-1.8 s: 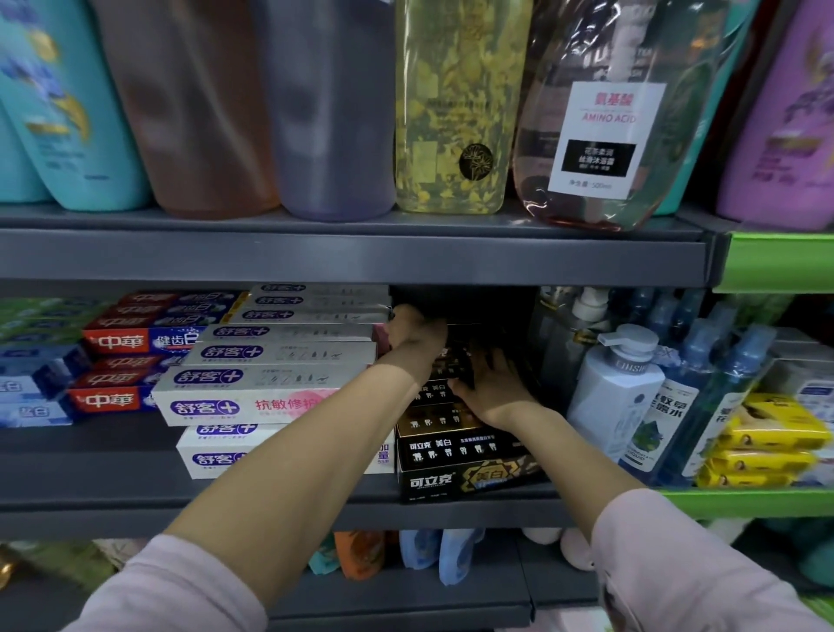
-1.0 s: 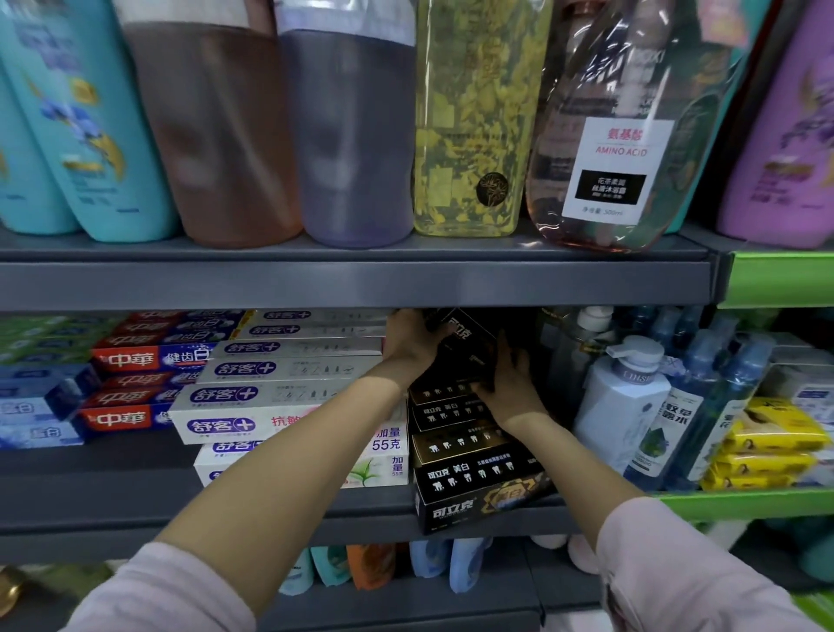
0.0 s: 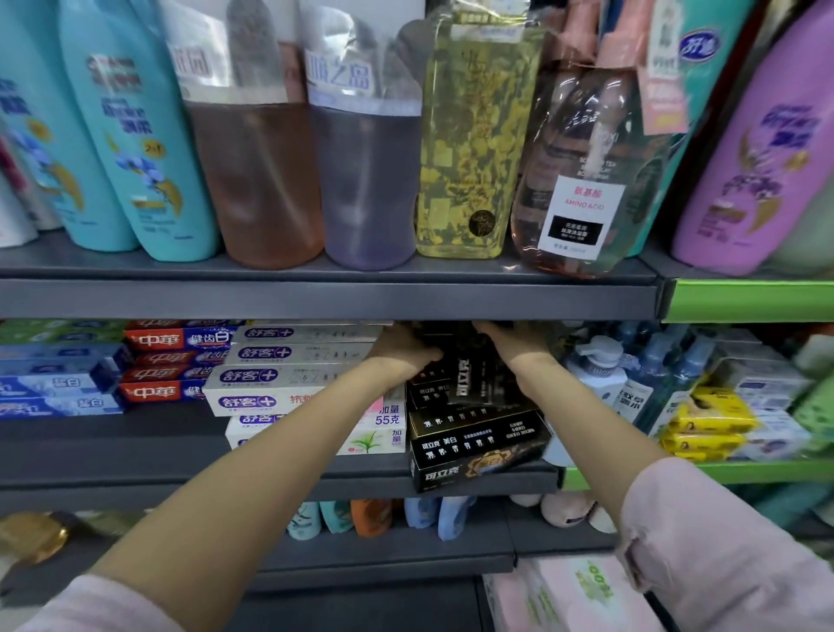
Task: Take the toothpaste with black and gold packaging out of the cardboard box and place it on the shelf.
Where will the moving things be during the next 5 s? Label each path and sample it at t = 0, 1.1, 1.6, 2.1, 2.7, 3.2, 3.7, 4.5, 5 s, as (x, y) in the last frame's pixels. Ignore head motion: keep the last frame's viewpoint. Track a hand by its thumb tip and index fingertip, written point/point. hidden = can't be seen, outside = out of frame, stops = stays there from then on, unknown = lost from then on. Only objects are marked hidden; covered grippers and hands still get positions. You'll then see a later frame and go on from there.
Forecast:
black toothpaste box: (474, 371) (459, 366) (466, 342) (467, 350) hidden hidden hidden hidden hidden
black toothpaste box: (478, 450) (478, 450) (478, 450) (478, 450) (459, 438) (465, 435) (475, 449) stops
left hand: (440, 351)/(433, 341) (417, 353)/(424, 334) (438, 347)/(437, 311) (448, 342)/(465, 319) (468, 365)/(463, 365) (449, 432)/(454, 402) (416, 603)/(418, 598) outside outside
right hand: (476, 315)/(498, 304) (472, 310)/(480, 302) (477, 359)/(491, 350) (474, 380)/(484, 361) (470, 452)/(476, 374) (471, 448)/(473, 381) outside/(499, 611) outside outside

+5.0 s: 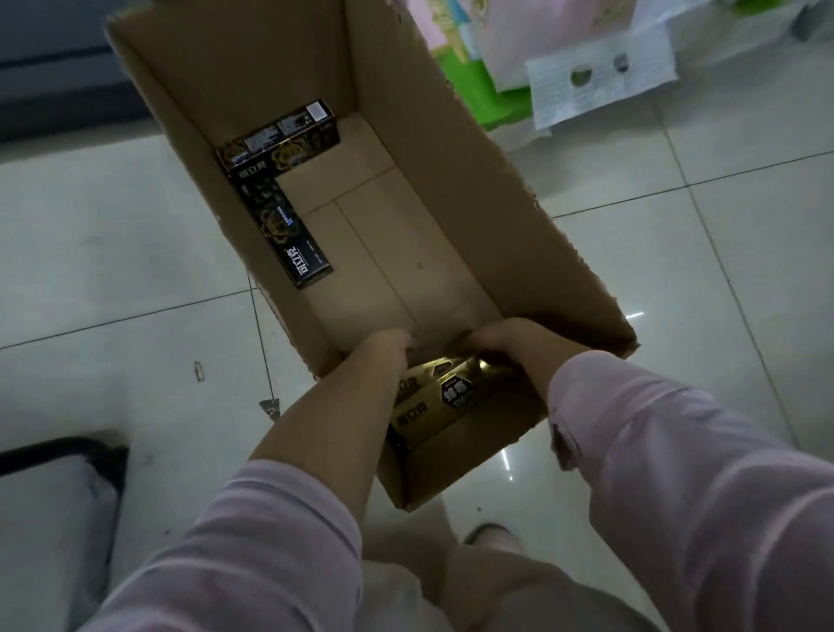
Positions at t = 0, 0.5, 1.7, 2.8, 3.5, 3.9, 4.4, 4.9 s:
gold toothpaste box: (430, 374) (436, 323) hidden hidden hidden hidden hidden hidden
left hand: (416, 346)/(409, 351) (422, 337)/(379, 311) unknown
right hand: (461, 349)/(472, 363) (475, 343)/(488, 299) outside unknown

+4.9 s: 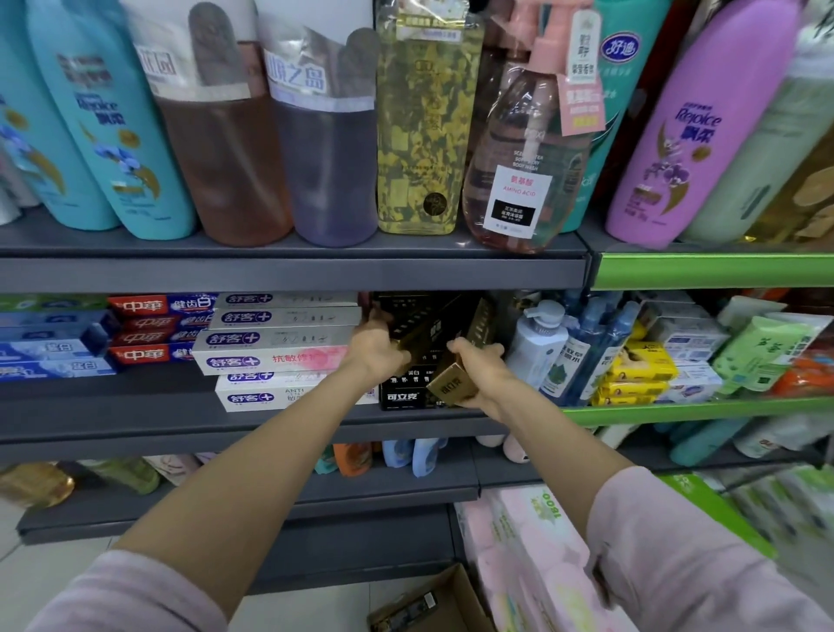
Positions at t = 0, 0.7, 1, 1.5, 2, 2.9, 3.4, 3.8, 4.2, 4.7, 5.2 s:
gold toothpaste box: (424, 328) (423, 319) (428, 319) (424, 320) (418, 311) stops
gold toothpaste box: (464, 358) (427, 358) (425, 361) (421, 351) (409, 352) (430, 335) (438, 322) (429, 332) stops
left hand: (410, 351)/(395, 326) (398, 343)/(403, 333) (428, 362)/(410, 329) (391, 353)/(409, 303) (387, 340)/(375, 307) (405, 351)/(393, 321) (414, 341)/(398, 308) (396, 361)/(391, 313) (399, 359)/(396, 304) (407, 338)/(416, 298) (409, 340)/(418, 301)
right hand: (446, 343)/(467, 349) (448, 366)/(448, 340) (458, 364)/(452, 339) (467, 353)/(461, 309) (421, 351)/(440, 328) (439, 324)/(437, 327) (460, 308)/(450, 321) (447, 320)/(441, 328) (434, 335)/(446, 328) (436, 353)/(462, 307) (456, 343)/(451, 307)

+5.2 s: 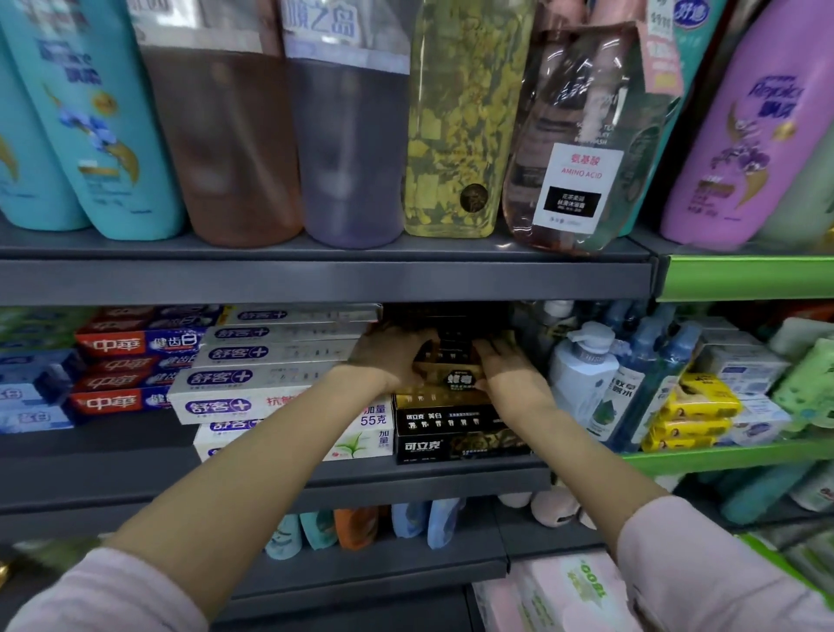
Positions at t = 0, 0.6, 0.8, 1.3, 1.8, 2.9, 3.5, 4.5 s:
gold toothpaste box: (452, 374) (446, 361) (475, 364) stops
left hand: (430, 375)/(438, 330) (410, 362)/(407, 342) (406, 396)/(409, 394) outside outside outside outside outside
right hand: (484, 378)/(475, 336) (478, 372)/(472, 342) (485, 408)/(470, 395) outside outside outside outside outside

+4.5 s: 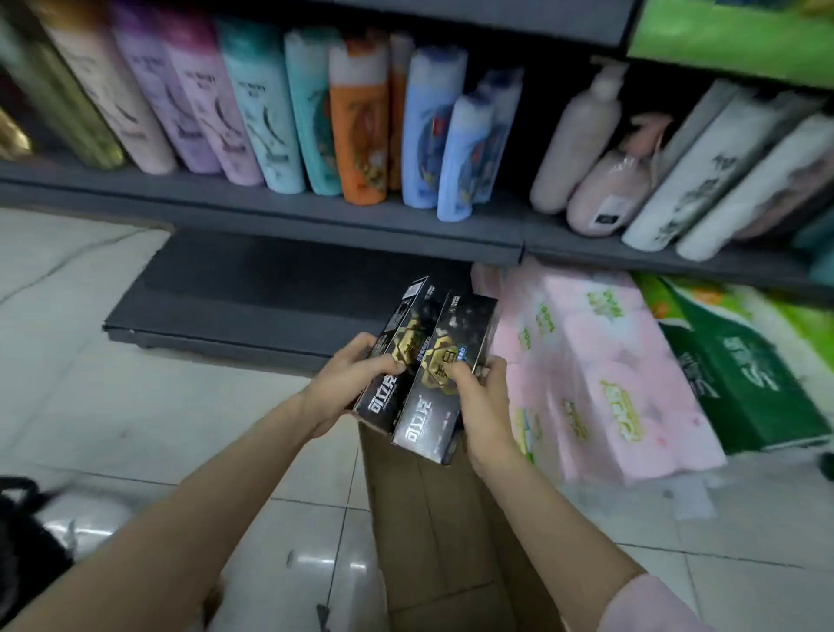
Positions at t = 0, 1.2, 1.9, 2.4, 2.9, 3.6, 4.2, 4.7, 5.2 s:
black toothpaste box: (446, 375) outside outside outside outside outside outside outside outside
black toothpaste box: (401, 353) outside outside outside outside outside outside outside outside
left hand: (408, 372)/(395, 358) outside outside outside outside outside outside outside outside
right hand: (440, 361)/(460, 354) outside outside outside outside outside outside outside outside

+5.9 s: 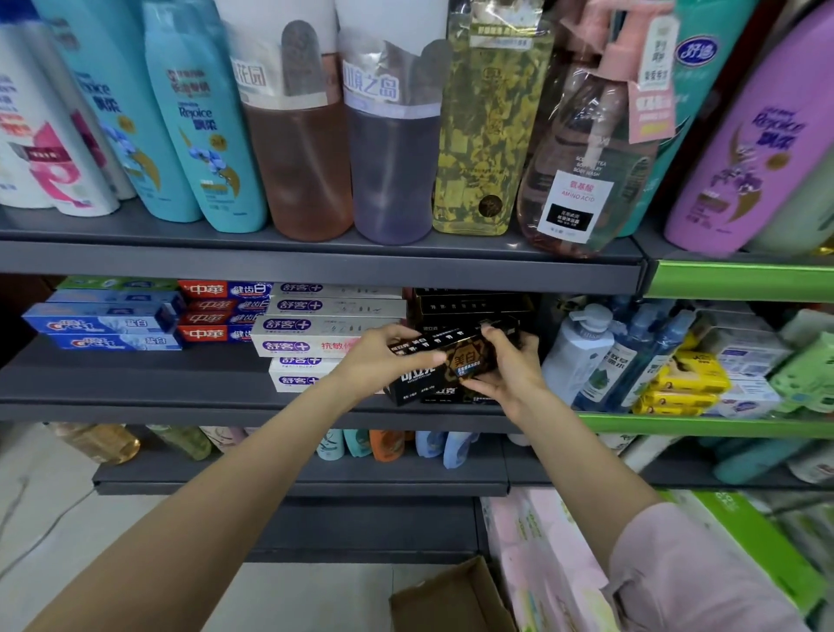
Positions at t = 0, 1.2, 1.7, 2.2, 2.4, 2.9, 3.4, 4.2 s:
black toothpaste box: (450, 361) (463, 367) (460, 351) (461, 343) (457, 334) (467, 331) (464, 313) (461, 316)
left hand: (441, 352)/(426, 339) (436, 375)/(441, 316) (436, 357)/(439, 309) (440, 356)/(441, 310) (442, 346)/(446, 300) (471, 322)/(450, 281) (453, 277)/(449, 259) (459, 324)/(458, 291)
right hand: (479, 327)/(503, 325) (491, 373)/(491, 321) (478, 363)/(490, 311) (475, 352)/(494, 307) (488, 385)/(500, 338) (460, 347)/(488, 300) (463, 328)/(481, 279) (464, 329)/(491, 289)

